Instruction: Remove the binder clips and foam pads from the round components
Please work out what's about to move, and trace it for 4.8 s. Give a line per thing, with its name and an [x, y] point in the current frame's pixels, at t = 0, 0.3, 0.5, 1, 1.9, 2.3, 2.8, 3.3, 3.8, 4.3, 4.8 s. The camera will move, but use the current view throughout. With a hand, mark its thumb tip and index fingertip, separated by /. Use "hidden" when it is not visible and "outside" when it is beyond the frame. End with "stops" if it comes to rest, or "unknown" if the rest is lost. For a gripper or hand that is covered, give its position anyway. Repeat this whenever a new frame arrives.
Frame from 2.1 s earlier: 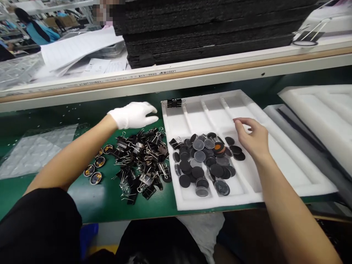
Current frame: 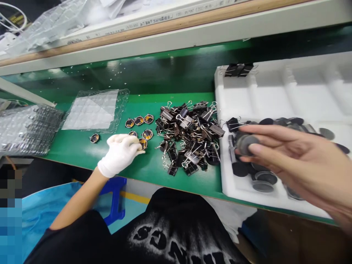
round black and orange component: [142, 144] [175, 149] [218, 154] [237, 131] [217, 139] [219, 146] [244, 121] [242, 111] [191, 102] [191, 93] [179, 91]
gray round foam pad: [247, 144] [218, 148] [221, 151] [237, 130] [216, 137] [219, 143] [246, 118] [244, 109] [192, 100] [193, 92] [179, 93]
black binder clip: hidden hidden hidden hidden [203, 121] [203, 136] [212, 126] [168, 76] [180, 95] [162, 97] [162, 105]
right hand: [246, 145]/[238, 132] [217, 148]/[215, 141] [217, 154]/[224, 148] [239, 126]/[236, 123] [214, 143]/[212, 133] [215, 152]/[215, 140] [234, 122]/[230, 114] [237, 110]/[235, 109] [188, 101]/[189, 102] [187, 94]/[187, 95] [179, 104]/[174, 94]

